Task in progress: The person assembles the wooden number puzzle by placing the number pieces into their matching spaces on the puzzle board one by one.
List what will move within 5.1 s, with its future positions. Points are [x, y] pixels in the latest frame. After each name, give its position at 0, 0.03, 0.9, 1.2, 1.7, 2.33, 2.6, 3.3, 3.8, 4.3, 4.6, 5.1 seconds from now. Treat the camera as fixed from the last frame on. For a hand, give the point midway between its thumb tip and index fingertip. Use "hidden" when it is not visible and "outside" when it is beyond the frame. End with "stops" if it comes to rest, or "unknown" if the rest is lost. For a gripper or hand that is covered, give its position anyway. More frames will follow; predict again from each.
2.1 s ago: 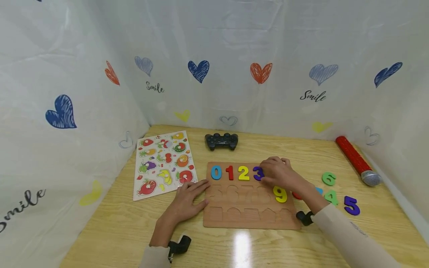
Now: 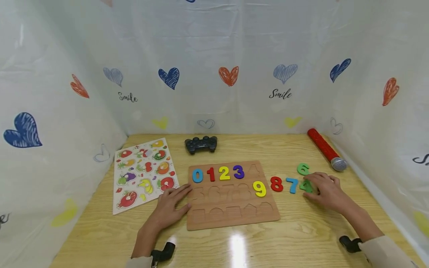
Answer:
green number 4 piece: [306, 186] [306, 186] [305, 186] [300, 182] [290, 177] [278, 172] [275, 171] [264, 170] [257, 170] stops
right hand: [304, 188] [304, 188] [305, 188] [300, 184] [290, 180] [277, 177] [274, 175] [263, 173] [256, 174] [253, 173] [252, 173] [260, 173]

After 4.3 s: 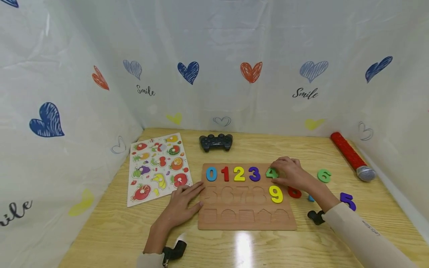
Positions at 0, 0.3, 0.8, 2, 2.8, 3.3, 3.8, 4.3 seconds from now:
purple number 5 piece: [347, 201] [347, 201] [347, 201] hidden [350, 201] [349, 202] [348, 203] [338, 198]
right hand: [270, 176] [269, 177] [278, 177] [316, 193] [336, 199] [341, 203] [341, 204] [332, 200]

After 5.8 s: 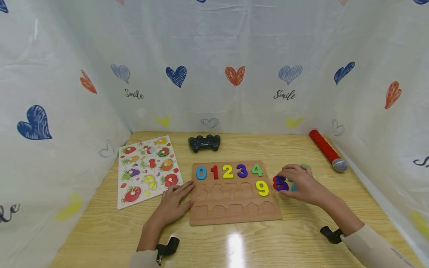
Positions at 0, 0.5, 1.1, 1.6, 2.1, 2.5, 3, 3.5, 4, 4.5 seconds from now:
purple number 5 piece: [282, 183] [270, 184] [262, 184] [255, 184] [247, 185] [239, 186] [228, 187] [219, 188] [212, 190] [206, 191]
right hand: [278, 187] [266, 188] [258, 188] [251, 187] [243, 188] [234, 189] [223, 191] [213, 192] [205, 194] [199, 194]

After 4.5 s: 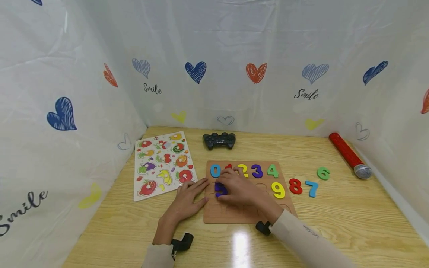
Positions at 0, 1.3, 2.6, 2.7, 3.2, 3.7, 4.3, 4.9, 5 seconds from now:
right hand: [214, 192] [211, 192] [254, 191] [256, 190] [272, 188] [288, 185] [303, 181] [314, 177] [316, 176]

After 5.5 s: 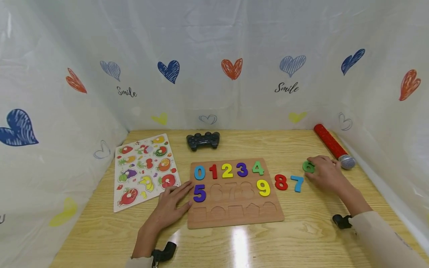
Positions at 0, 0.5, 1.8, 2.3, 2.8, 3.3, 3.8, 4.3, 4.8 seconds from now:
green number 6 piece: [308, 167] [308, 166] [294, 172] [282, 176] [270, 181] [259, 184] [250, 185] [241, 187] [229, 188]
right hand: [307, 167] [308, 167] [294, 173] [283, 177] [269, 182] [259, 186] [249, 188] [238, 190] [227, 191]

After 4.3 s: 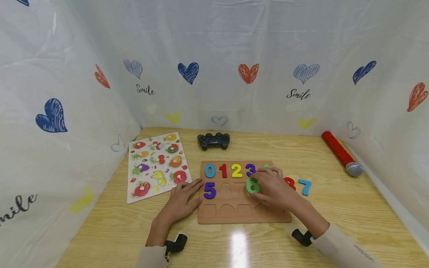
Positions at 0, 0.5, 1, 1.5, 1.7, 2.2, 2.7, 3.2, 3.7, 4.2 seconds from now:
green number 6 piece: [253, 185] [241, 186] [235, 187] [230, 189] [228, 190] stops
right hand: [249, 189] [238, 189] [232, 190] [226, 192] [224, 193] [222, 192] [225, 191] [242, 188] [257, 189] [270, 188]

